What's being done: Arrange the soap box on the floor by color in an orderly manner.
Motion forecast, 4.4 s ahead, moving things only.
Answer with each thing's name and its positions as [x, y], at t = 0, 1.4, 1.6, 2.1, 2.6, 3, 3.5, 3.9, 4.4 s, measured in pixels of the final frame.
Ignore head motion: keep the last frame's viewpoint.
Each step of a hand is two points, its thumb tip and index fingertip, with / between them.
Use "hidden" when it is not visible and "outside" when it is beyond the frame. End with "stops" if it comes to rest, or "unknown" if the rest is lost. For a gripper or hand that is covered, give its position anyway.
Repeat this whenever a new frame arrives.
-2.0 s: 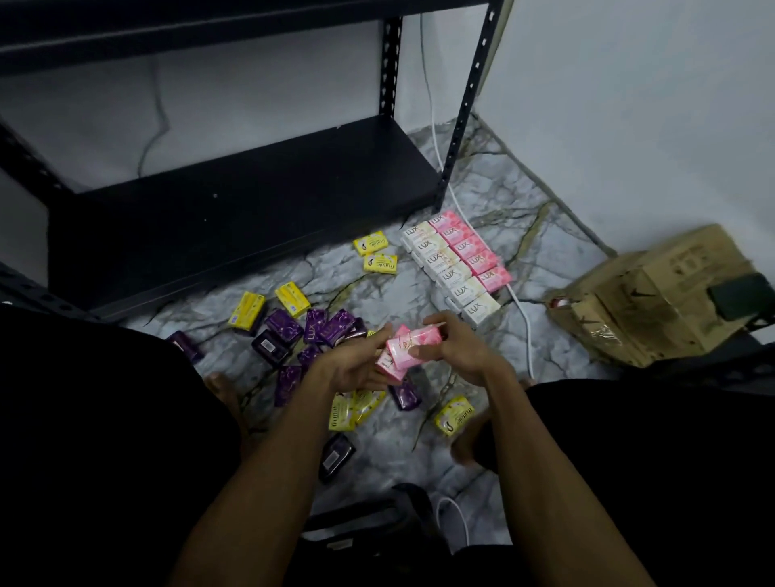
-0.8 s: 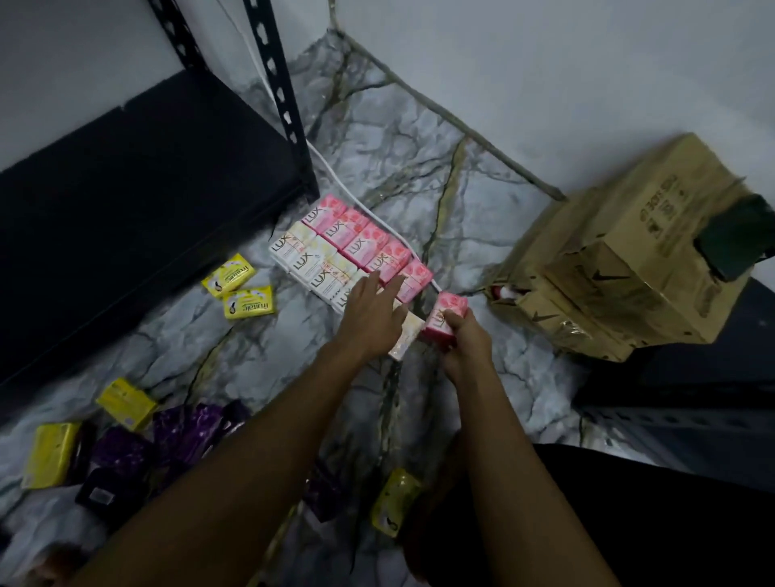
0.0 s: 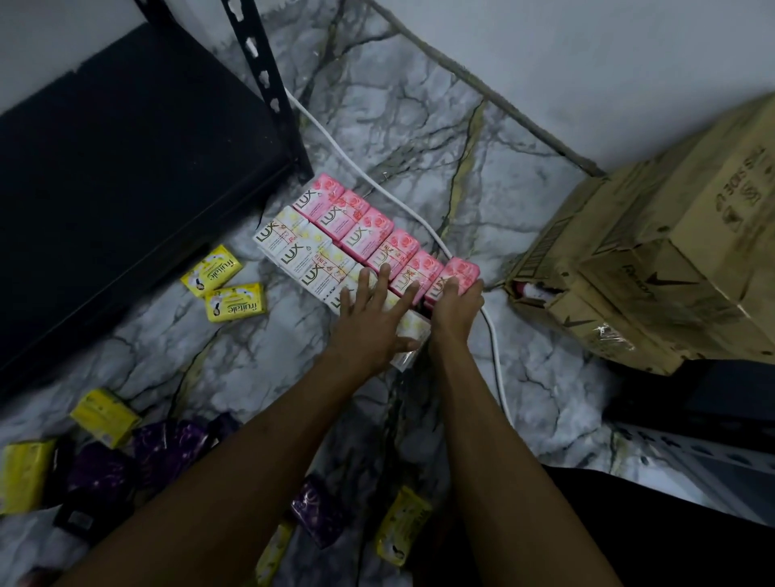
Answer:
pink Lux soap bars: [453, 280] [446, 291] [436, 298] stops
left hand: [418, 339]/[413, 279] [400, 286]/[380, 243] [369, 312]/[347, 269] [237, 547]/[220, 494] [185, 583]/[185, 539] [136, 521]/[132, 497] [148, 455]/[147, 444] [164, 428]/[172, 430] [190, 413]/[185, 397]
right hand: [453, 278]/[472, 275] [423, 294]/[452, 276] [437, 305]/[463, 292] [343, 497]/[362, 482] [267, 526]/[272, 522] [171, 487]/[173, 467] [181, 460]/[197, 433] [186, 448]/[201, 427] [227, 385]/[234, 370]

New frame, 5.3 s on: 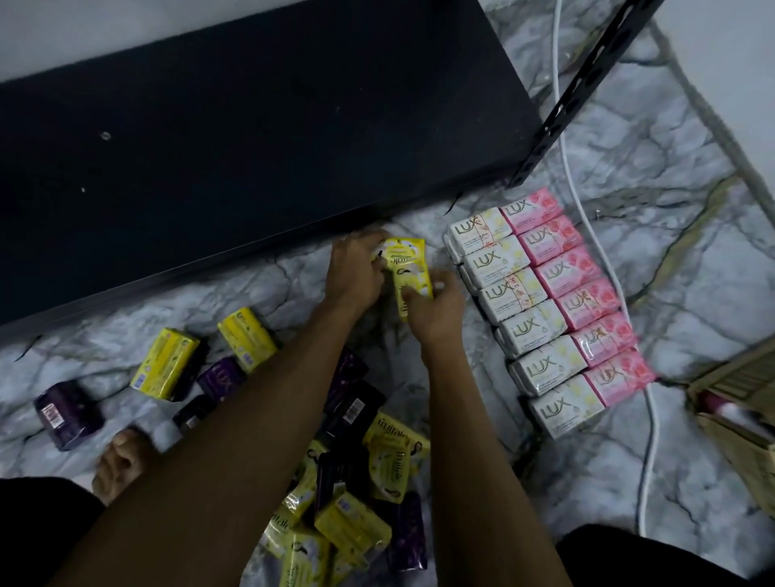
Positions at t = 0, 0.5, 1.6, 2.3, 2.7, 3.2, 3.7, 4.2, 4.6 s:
yellow soap bar: [413, 286] [417, 284] [434, 253] stops
yellow soap bar: [165, 363] [165, 363] [165, 363] [165, 363] [164, 350] [190, 388] [257, 461] hidden hidden
yellow soap bar: [248, 338] [248, 338] [248, 338] [253, 332] [239, 348] [245, 372] [277, 492] [418, 515] [457, 392]
left hand: [377, 267]/[385, 239] [383, 269]/[394, 250] [430, 242]/[426, 229] [277, 342]/[248, 313] [181, 363]/[148, 339] [156, 391]/[180, 399] [237, 476]/[261, 465] [395, 492]/[415, 478] [426, 374]/[423, 378]
right hand: [404, 290]/[418, 278] [414, 283]/[428, 275] [425, 262]/[434, 266] [319, 337]/[325, 344] [228, 369]/[245, 334] [251, 383]/[252, 363] [290, 477]/[280, 452] [437, 497]/[412, 486] [467, 387]/[451, 377]

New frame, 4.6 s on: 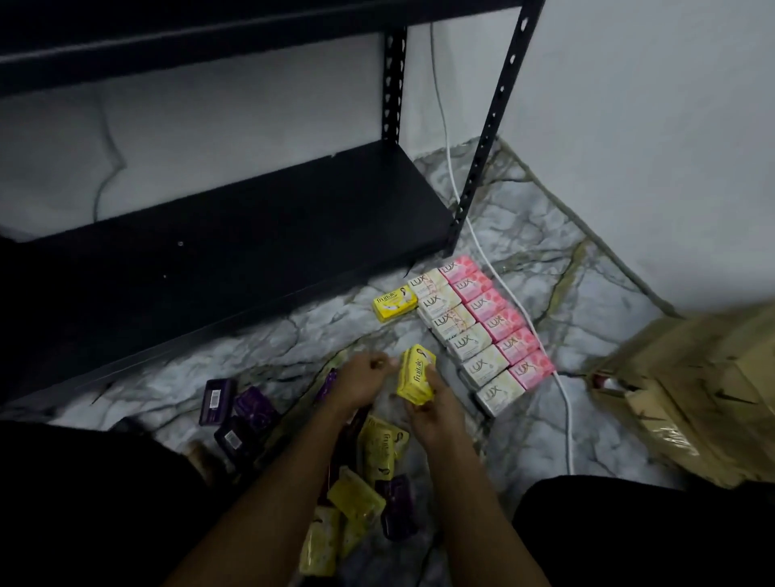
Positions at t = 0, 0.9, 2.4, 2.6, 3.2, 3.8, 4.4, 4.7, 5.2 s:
yellow soap bar: [417, 374] [407, 325] stops
yellow soap bar: [379, 454] [379, 454] [379, 454] [379, 454] [377, 438] [390, 431] [404, 389] [409, 380] [415, 371]
left hand: [395, 361]/[395, 369] [387, 304]/[390, 290] [347, 440]/[354, 431] [334, 477]/[344, 464] [358, 460]/[358, 424] [379, 431]/[356, 417] [392, 395]/[389, 393] [396, 371]/[389, 377] [391, 344]/[382, 347]
right hand: [423, 371]/[415, 373] [409, 320]/[400, 342] [391, 448]/[400, 439] [387, 468]/[391, 458] [376, 459]/[396, 440] [392, 422]/[407, 438] [405, 378]/[416, 394] [414, 374]/[422, 381] [411, 361]/[423, 378]

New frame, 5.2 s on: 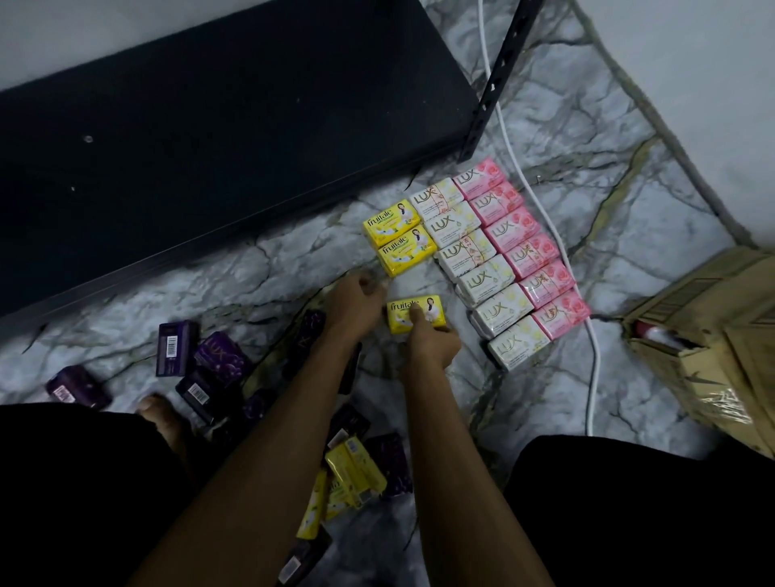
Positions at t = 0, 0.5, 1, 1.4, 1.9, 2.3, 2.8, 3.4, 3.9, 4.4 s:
yellow soap bar: [415, 313] [422, 277] stops
yellow soap bar: [355, 470] [355, 470] [355, 470] [355, 470] [345, 482] [364, 490] [370, 453] [378, 501] [394, 459] [430, 399]
yellow soap bar: [312, 503] [312, 503] [312, 503] [312, 503] [308, 493] [324, 469] [356, 462] [352, 502] hidden hidden
left hand: [386, 282]/[375, 284] [396, 247]/[383, 249] [403, 274]/[395, 276] [331, 399]/[328, 408] [306, 533]/[279, 476] [327, 507]/[320, 480] [343, 504]/[362, 474] [360, 490]/[366, 507] [387, 458]/[398, 457] [391, 383]/[391, 379]
right hand: [411, 303]/[425, 322] [416, 269]/[423, 275] [418, 278]/[420, 286] [353, 404]/[362, 415] [351, 512]/[367, 456] [374, 485]/[366, 486] [387, 473]/[372, 459] [385, 480]/[395, 466] [394, 461]/[386, 448] [428, 395]/[423, 398]

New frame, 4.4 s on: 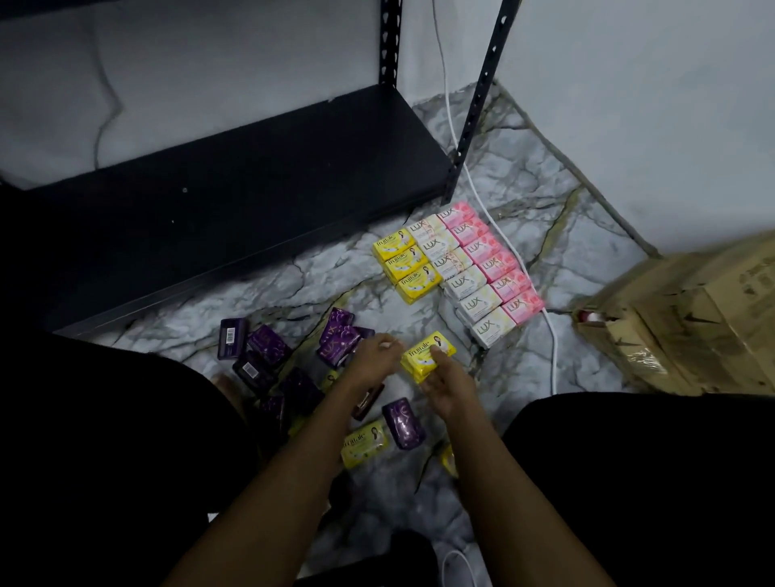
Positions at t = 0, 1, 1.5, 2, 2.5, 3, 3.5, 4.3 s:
yellow soap bar: [429, 356] [433, 301] stops
yellow soap bar: [364, 444] [364, 444] [364, 444] [359, 455] [377, 431] [379, 400] [397, 395] [441, 367]
yellow soap bar: [328, 396] [328, 396] [328, 396] [328, 396] [331, 388] [341, 386] [375, 401] hidden
left hand: [400, 344]/[400, 346] [407, 283]/[412, 289] [337, 345]/[344, 350] [323, 411]/[314, 380] [337, 399]/[326, 385] [348, 382]/[351, 377] [382, 383]/[392, 384] [417, 352]/[422, 348]
right hand: [427, 352]/[423, 356] [431, 295]/[430, 302] [394, 368]/[392, 377] [364, 472]/[371, 433] [376, 440]/[379, 431] [381, 410]/[387, 386] [401, 398]/[402, 374] [442, 367]/[436, 365]

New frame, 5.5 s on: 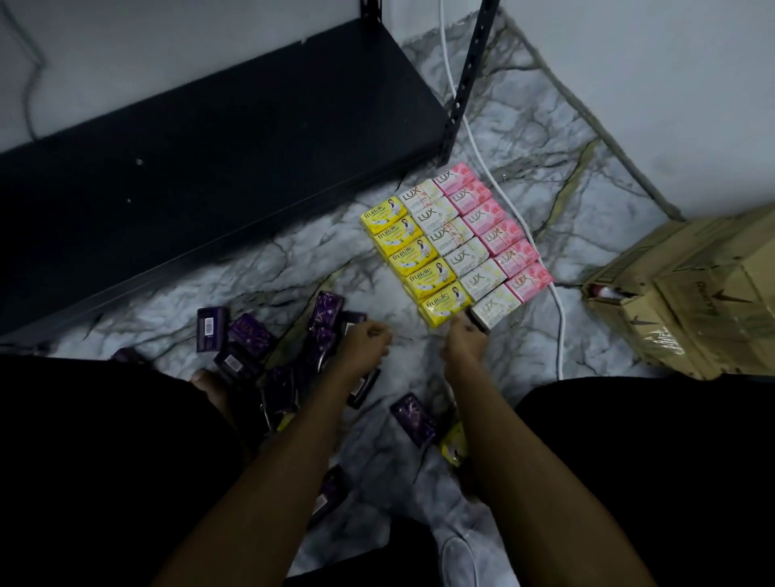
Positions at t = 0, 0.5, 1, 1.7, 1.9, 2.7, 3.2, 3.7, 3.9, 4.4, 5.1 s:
yellow soap bar: [455, 444] [451, 460] [428, 467] [407, 476] [388, 423] [452, 352] [459, 328] [461, 323] [460, 325] [455, 333] [455, 333]
yellow soap bar: [286, 422] [318, 439] [324, 427] [345, 445] [363, 429] hidden hidden hidden hidden hidden hidden
left hand: [386, 337]/[392, 338] [313, 437]/[318, 415] [315, 434]/[315, 406] [358, 442]/[345, 420] [363, 423]/[367, 400] [439, 334]/[434, 332] [437, 306]/[436, 267] [429, 319]/[431, 282] [411, 332]/[406, 300] [282, 437]/[282, 426] [325, 506]/[312, 474]
right hand: [449, 315]/[445, 327] [445, 436]/[461, 416] [431, 437]/[447, 431] [387, 473]/[397, 469] [388, 413]/[382, 416] [456, 340]/[441, 345] [463, 320]/[458, 338] [468, 313]/[464, 339] [464, 328]/[462, 352] [343, 398]/[348, 403] [392, 423]/[416, 407]

